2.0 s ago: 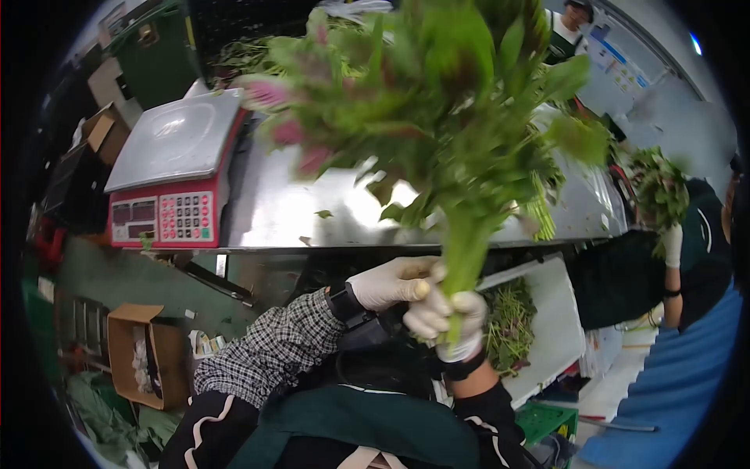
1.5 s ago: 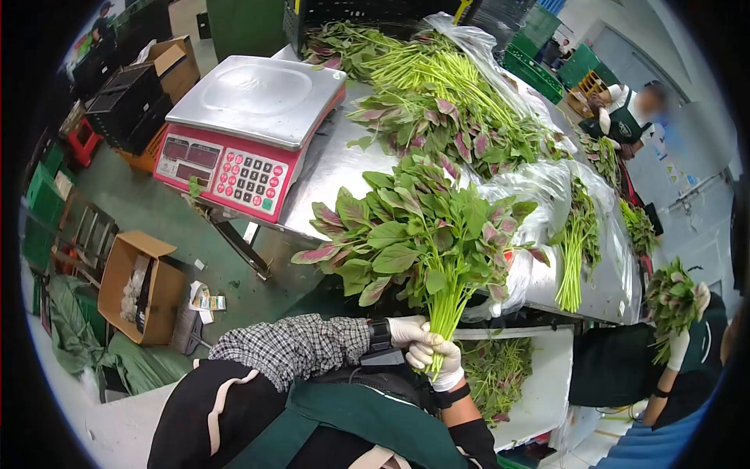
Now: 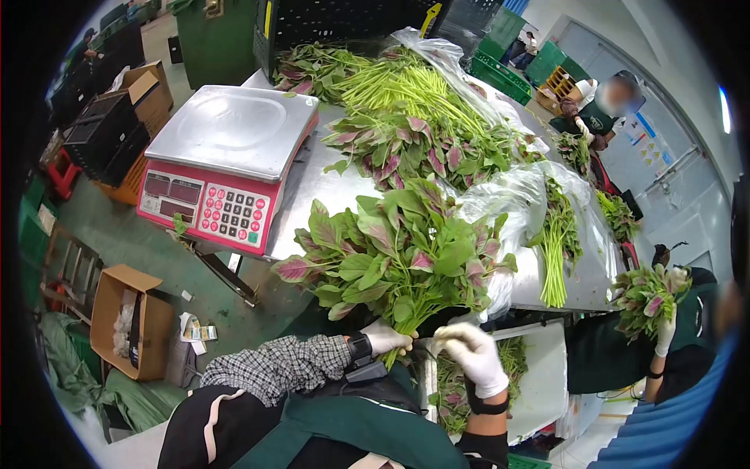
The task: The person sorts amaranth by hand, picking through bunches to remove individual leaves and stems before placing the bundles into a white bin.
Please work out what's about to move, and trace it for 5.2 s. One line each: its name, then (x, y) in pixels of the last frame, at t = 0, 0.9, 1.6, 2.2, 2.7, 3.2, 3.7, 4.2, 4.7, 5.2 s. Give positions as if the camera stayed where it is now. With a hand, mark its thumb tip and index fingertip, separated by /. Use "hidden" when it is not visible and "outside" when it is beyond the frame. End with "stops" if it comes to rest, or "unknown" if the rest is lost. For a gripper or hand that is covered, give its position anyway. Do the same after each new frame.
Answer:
leafy amaranth bunch: (398, 260) (384, 262) (386, 266) (390, 264) (401, 268) (412, 279) (401, 284) (391, 282) (391, 285) (399, 284)
amaranth leaf: hidden hidden hidden hidden (505, 239) (546, 316) (462, 390) hidden hidden hidden
left hand: (411, 344)/(413, 338) (404, 338)/(408, 328) (405, 337)/(405, 328) (406, 331)/(405, 321) (409, 329)/(413, 310) (406, 334)/(407, 323) (410, 338)/(411, 321) (412, 331)/(413, 309) (404, 338)/(403, 332) (408, 344)/(406, 342)
right hand: (446, 346)/(441, 336) (442, 241)/(436, 225) (446, 245)/(455, 243) (471, 260)/(475, 261) (488, 269)/(494, 264) (564, 320)/(569, 322) (509, 396)/(517, 386) (438, 285)/(431, 271) (449, 264)/(451, 262) (422, 336)/(421, 328)

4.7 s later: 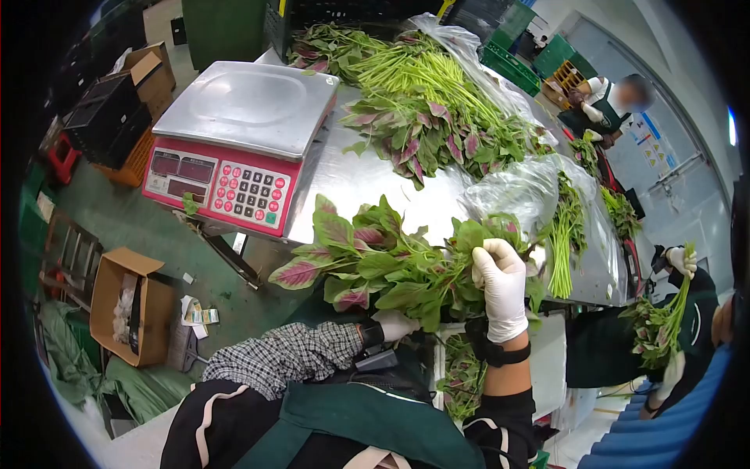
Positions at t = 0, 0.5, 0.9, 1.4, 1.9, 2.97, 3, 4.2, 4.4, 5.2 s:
leafy amaranth bunch: (410, 270) (420, 269) (420, 270) (418, 270) (420, 271) (435, 295) (436, 296) (459, 297) (460, 302) (446, 297)
left hand: (418, 323)/(416, 317) (422, 329)/(419, 327) (426, 333)/(424, 331) (420, 327)/(419, 307) (422, 310)/(423, 294) (416, 303)/(428, 296) (414, 303)/(428, 297) (414, 309)/(428, 299) (417, 309)/(431, 297) (418, 304)/(429, 290)
right hand: (475, 251)/(476, 248) (450, 322)/(450, 313) (491, 270)/(497, 245) (471, 266)/(467, 250) (451, 290)/(448, 282) (428, 340)/(428, 310) (431, 343)/(426, 322) (504, 328)/(508, 323) (510, 336)/(512, 326) (452, 307)/(450, 299)

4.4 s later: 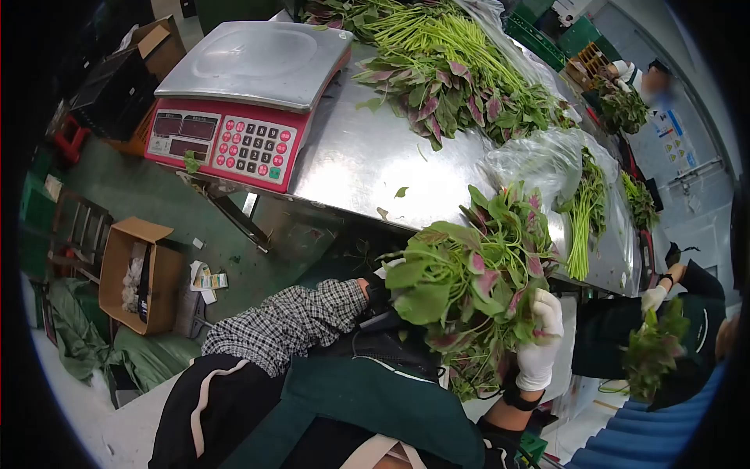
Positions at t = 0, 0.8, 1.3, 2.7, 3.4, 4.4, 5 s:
leafy amaranth bunch: (475, 272) (461, 266) (464, 263) (472, 264) (480, 256) stops
left hand: (429, 277)/(444, 266) (430, 272)/(443, 258) (426, 273)/(441, 267) (429, 281)/(438, 270) (426, 281)/(427, 272) (413, 283)/(413, 277) (423, 285)/(422, 283)
right hand: (526, 315)/(529, 304) (467, 277)/(466, 266) (467, 272)/(468, 266) (551, 264)/(552, 255) (424, 335)/(420, 299) (497, 289)/(516, 249) (519, 277)/(538, 246)

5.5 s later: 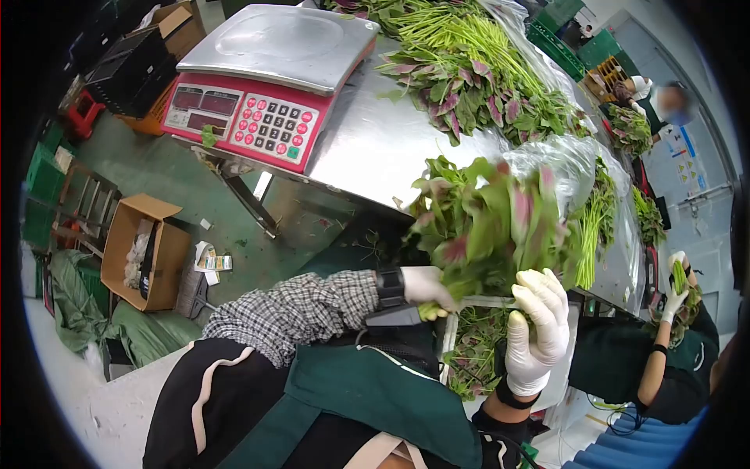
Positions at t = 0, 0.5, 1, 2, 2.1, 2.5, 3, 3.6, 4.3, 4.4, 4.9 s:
leafy amaranth bunch: (486, 232) (476, 221) (478, 232) (473, 228) (475, 231) (478, 232) (472, 229) (469, 221) (469, 228) (473, 228) (481, 229)
small amaranth sprig: hidden hidden hidden hidden hidden hidden hidden (487, 188) (608, 139) (693, 238) hidden
left hand: (454, 308)/(450, 311) (468, 313)/(467, 317) (462, 315)/(462, 318) (459, 313)/(464, 313) (458, 314)/(465, 314) (456, 314)/(462, 313) (450, 309)/(454, 309) (448, 309)/(449, 306) (452, 309)/(453, 310) (456, 309)/(459, 310) (465, 312)/(471, 314)
right hand: (509, 311)/(517, 290) (517, 306)/(520, 292) (497, 321)/(496, 312) (433, 327)/(430, 317) (431, 325)/(429, 314) (428, 323)/(426, 318) (498, 317)/(493, 309) (495, 193)/(497, 194) (617, 185)/(612, 182) (671, 259)/(664, 249) (509, 289)/(517, 275)

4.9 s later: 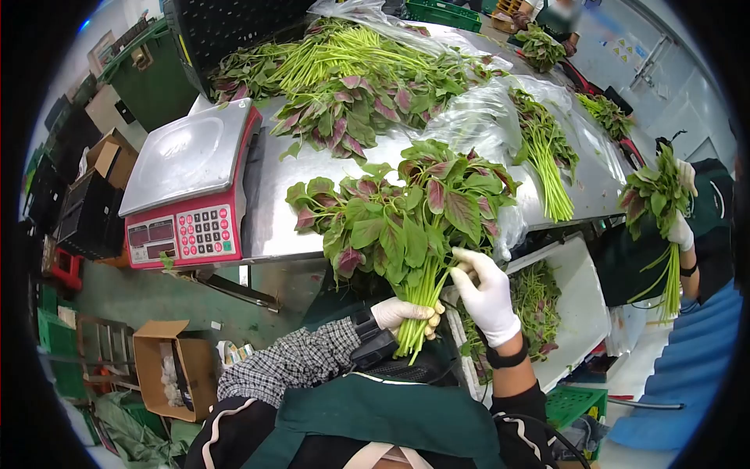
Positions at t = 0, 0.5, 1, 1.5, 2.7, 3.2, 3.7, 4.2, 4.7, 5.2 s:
leafy amaranth bunch: (408, 229) (407, 227) (408, 226) (410, 223) (362, 218) (361, 216) (359, 221) (357, 228) (386, 215) (555, 73)
thin amaranth stem: hidden (447, 267) (490, 274) hidden hidden hidden hidden hidden hidden hidden
left hand: (430, 310)/(441, 309) (425, 308)/(441, 306) (422, 305)/(443, 302) (423, 312)/(440, 309) (421, 288)/(431, 274) (422, 291)/(425, 278) (417, 290)/(427, 288) (426, 299)/(433, 261) (454, 286)/(458, 237) (427, 235)/(428, 216)
right hand: (456, 272)/(459, 254) (450, 271)/(449, 266) (520, 267)/(515, 262) (453, 302)/(453, 293) (401, 314)/(411, 291) (401, 316)/(414, 305) (397, 320)/(416, 283) (404, 311)/(409, 282) (535, 244)/(532, 219) (591, 142)/(597, 135)

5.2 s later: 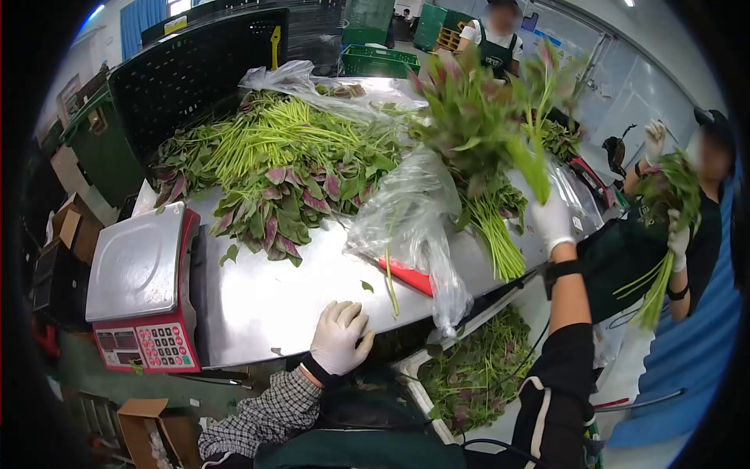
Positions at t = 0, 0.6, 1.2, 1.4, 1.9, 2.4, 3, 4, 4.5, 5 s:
leafy amaranth bunch: (492, 123) (484, 195) (471, 181) stops
long-stemmed amaranth bunch: hidden hidden (334, 131) (334, 131) (334, 131) (334, 131) (334, 131) (323, 134) (317, 128) (321, 122)
left hand: (368, 334)/(366, 317) (363, 339)/(358, 319) (265, 330)/(253, 314) stops
right hand: (535, 197)/(542, 187) (510, 242)/(529, 229) (325, 155)/(337, 138) (308, 150)/(319, 125) (302, 119)/(320, 107) (317, 106)/(325, 107) (302, 101)/(309, 90) (296, 141)/(315, 108) (301, 127)/(307, 104) (298, 121)/(294, 106)

